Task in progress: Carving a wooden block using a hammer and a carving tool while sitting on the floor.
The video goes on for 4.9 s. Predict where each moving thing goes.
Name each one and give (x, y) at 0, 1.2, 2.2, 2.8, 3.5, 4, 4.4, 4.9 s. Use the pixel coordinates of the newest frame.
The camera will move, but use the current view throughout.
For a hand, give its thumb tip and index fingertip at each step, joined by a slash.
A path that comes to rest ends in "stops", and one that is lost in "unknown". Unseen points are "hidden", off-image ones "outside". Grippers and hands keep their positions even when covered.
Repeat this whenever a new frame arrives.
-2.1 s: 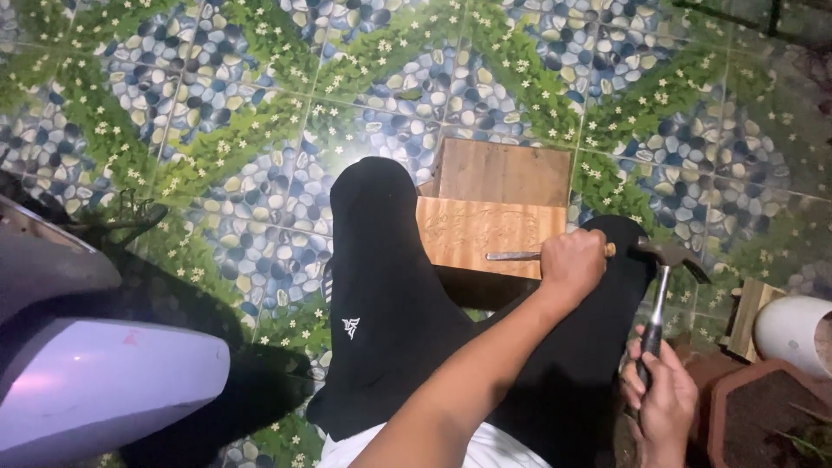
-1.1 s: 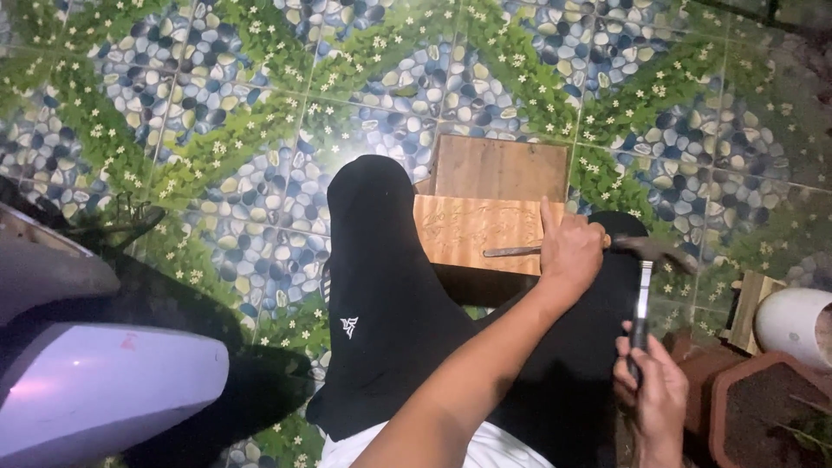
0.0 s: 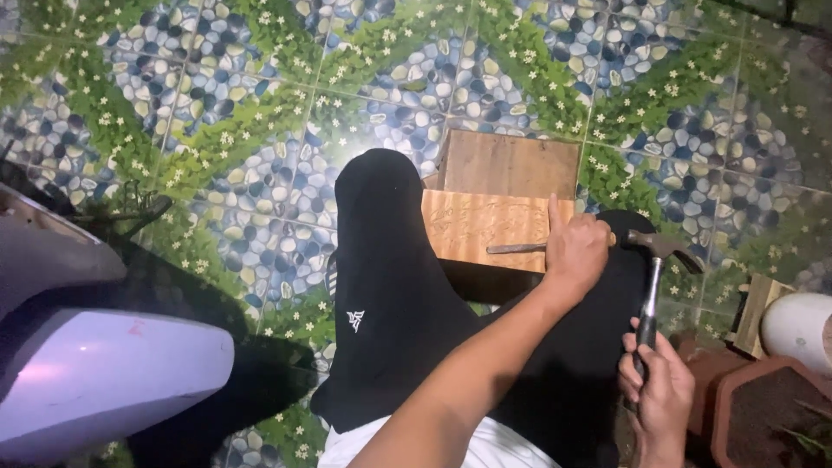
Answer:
left hand: (591, 232)/(595, 244) (605, 239)/(602, 245) stops

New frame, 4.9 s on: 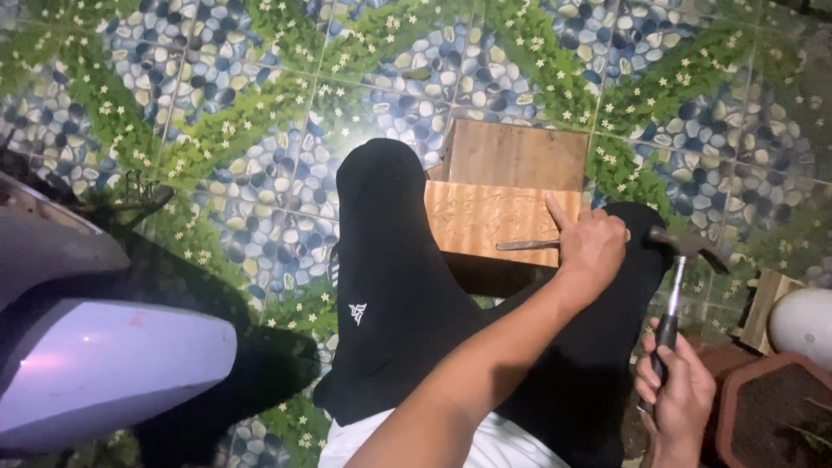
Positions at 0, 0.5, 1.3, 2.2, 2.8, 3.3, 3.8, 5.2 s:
claw hammer with black grip: (673, 302) (664, 300) (659, 302) (666, 301) (675, 305) (656, 302) (650, 302) (666, 304)
left hand: (607, 234)/(607, 238) (608, 234)/(608, 239) (619, 233)/(609, 237) (608, 231)/(605, 239) (612, 232)/(607, 238) (600, 236)/(603, 241) (597, 235)/(602, 239) (618, 246)/(619, 246)

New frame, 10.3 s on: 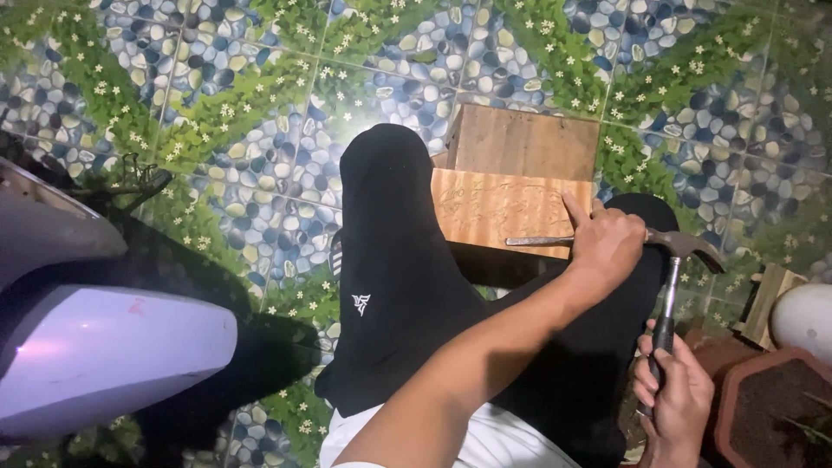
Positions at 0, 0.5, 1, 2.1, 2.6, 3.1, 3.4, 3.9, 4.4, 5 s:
claw hammer with black grip: (668, 304) (672, 303) (677, 305) hidden (662, 307) (675, 311) (657, 298) (654, 293) (677, 311) (673, 310)

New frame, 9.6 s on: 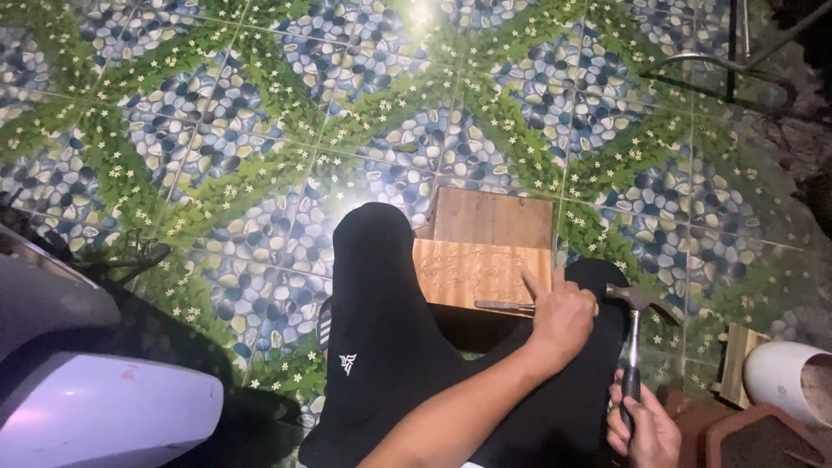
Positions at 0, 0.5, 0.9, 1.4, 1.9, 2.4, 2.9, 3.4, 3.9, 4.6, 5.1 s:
claw hammer with black grip: (633, 355) (636, 357) (639, 363) (635, 375) (636, 375) (643, 374) (646, 375) stops
right hand: (627, 397)/(617, 371) (629, 397)/(620, 373) (633, 408)/(626, 380) (630, 422)/(622, 392) (630, 418)/(623, 390) (637, 417)/(628, 391) (638, 420)/(631, 391) (638, 422)/(630, 392) (639, 421)/(631, 394) stops

